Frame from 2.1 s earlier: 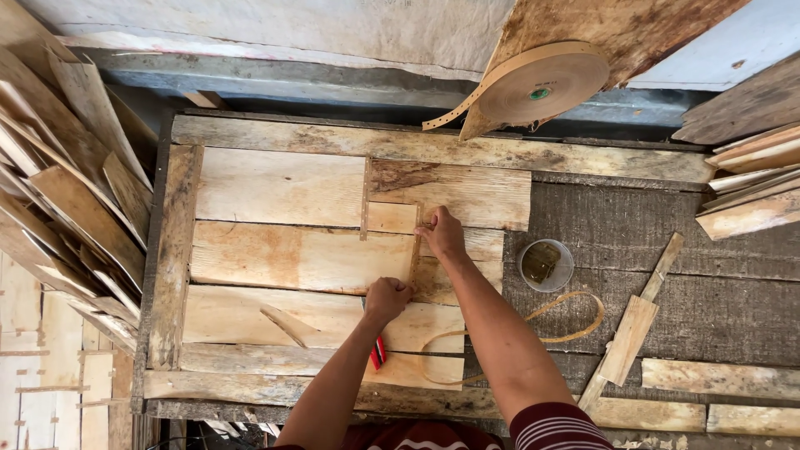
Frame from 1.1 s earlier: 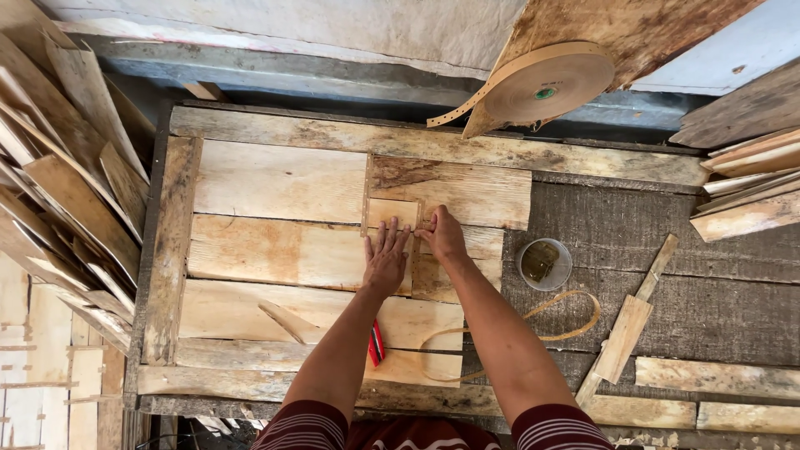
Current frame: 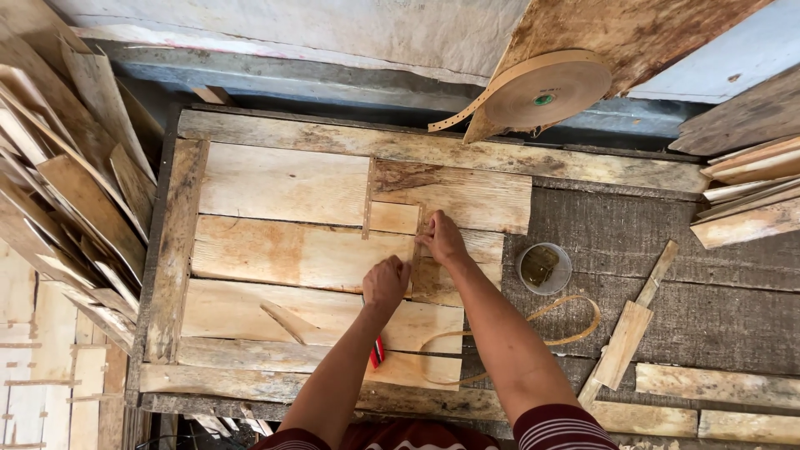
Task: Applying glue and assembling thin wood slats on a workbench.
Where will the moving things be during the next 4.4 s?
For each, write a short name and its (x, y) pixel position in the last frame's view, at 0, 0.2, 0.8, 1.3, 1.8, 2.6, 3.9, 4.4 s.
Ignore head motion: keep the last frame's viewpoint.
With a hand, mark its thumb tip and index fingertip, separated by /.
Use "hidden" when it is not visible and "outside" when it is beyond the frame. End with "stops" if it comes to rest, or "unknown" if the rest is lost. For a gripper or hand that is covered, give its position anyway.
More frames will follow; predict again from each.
left hand: (409, 262)/(400, 265) (412, 273)/(407, 280) (414, 276)/(409, 282) (413, 276)/(407, 279) (414, 276)/(409, 280) (414, 276)/(411, 283) (405, 274)/(402, 272) (401, 267)/(397, 267)

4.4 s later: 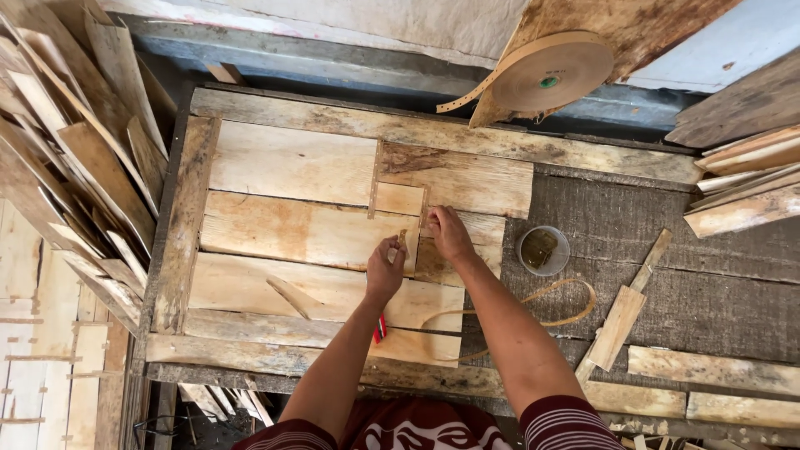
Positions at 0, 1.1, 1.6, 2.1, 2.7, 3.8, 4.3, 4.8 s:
short strip of brown paper tape: (402, 240) (445, 277) (494, 282) (533, 262) (532, 249) (531, 248) (524, 252) (503, 263)
clear plastic cup of liquid: (544, 250) (544, 250) (544, 250) (544, 250) (538, 248) (526, 245) (519, 245) (512, 250)
left hand: (403, 248)/(399, 247) (438, 287)/(435, 288) (481, 290)/(480, 287) (518, 266)/(517, 260) (507, 253)/(511, 230) (522, 251)/(508, 235) (512, 265)/(509, 248) (491, 276)/(482, 266)
right hand: (430, 225)/(433, 216) (456, 289)/(456, 279) (495, 283)/(494, 288) (536, 263)/(535, 266) (522, 254)/(558, 244) (519, 250)/(538, 254) (519, 247)/(542, 254) (522, 245)/(541, 247)

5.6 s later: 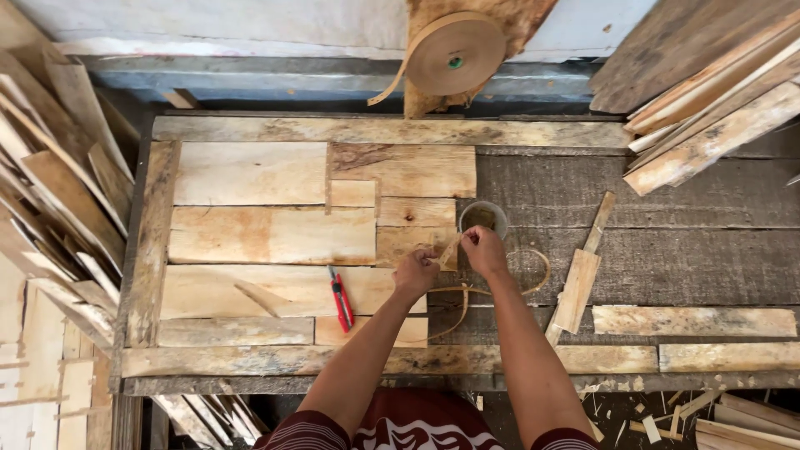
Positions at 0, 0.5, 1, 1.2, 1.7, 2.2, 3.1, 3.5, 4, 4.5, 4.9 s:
short strip of brown paper tape: (449, 250) (400, 249) (400, 246) (398, 246) (383, 238) (380, 231) stops
left hand: (436, 266)/(435, 258) (380, 269)/(377, 260) (367, 251)/(370, 225) (368, 251)/(370, 224) (366, 251)/(370, 223) (364, 254)/(373, 223) stops
right hand: (461, 237)/(466, 237) (411, 237)/(416, 235) (408, 236)/(412, 239) (404, 237)/(408, 241) (385, 227)/(389, 226) (384, 216)/(389, 214) (383, 217)/(389, 216) (384, 217)/(389, 215) (388, 213)/(397, 213) (384, 217)/(399, 213) (381, 217)/(398, 212)

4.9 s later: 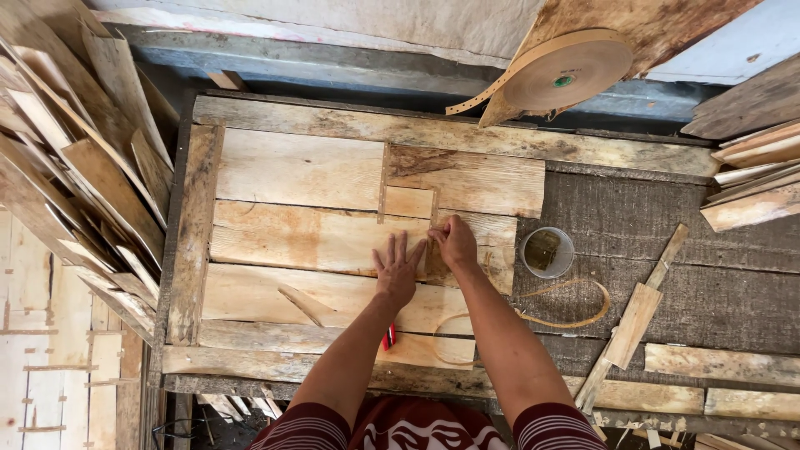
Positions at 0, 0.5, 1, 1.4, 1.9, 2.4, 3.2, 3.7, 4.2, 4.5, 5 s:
right hand: (429, 232)/(448, 229) (431, 230)/(448, 230) (433, 236)/(447, 230) (435, 239)/(447, 231) (429, 245)/(448, 229) (425, 251)/(446, 230) (430, 265)/(442, 239) (427, 268)/(441, 240) (435, 238)/(446, 230) (424, 237)/(448, 229) (424, 236)/(449, 231)

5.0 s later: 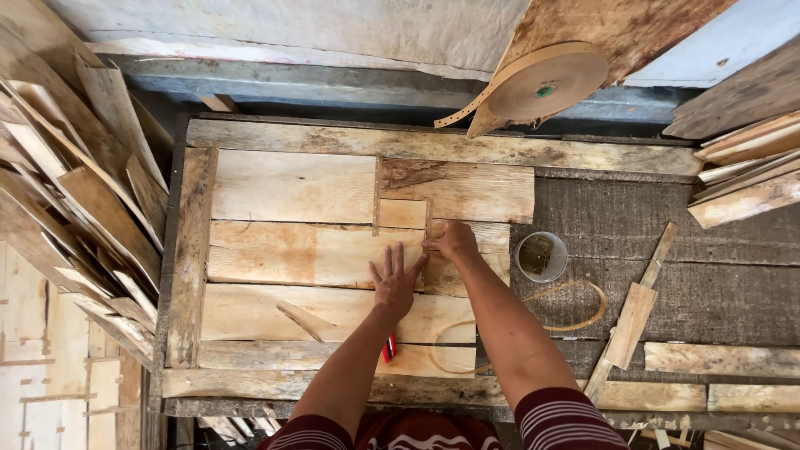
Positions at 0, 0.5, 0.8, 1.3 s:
right hand: (421, 248)/(445, 241) (425, 264)/(445, 241) (425, 269)/(439, 237) (424, 274)/(438, 241)

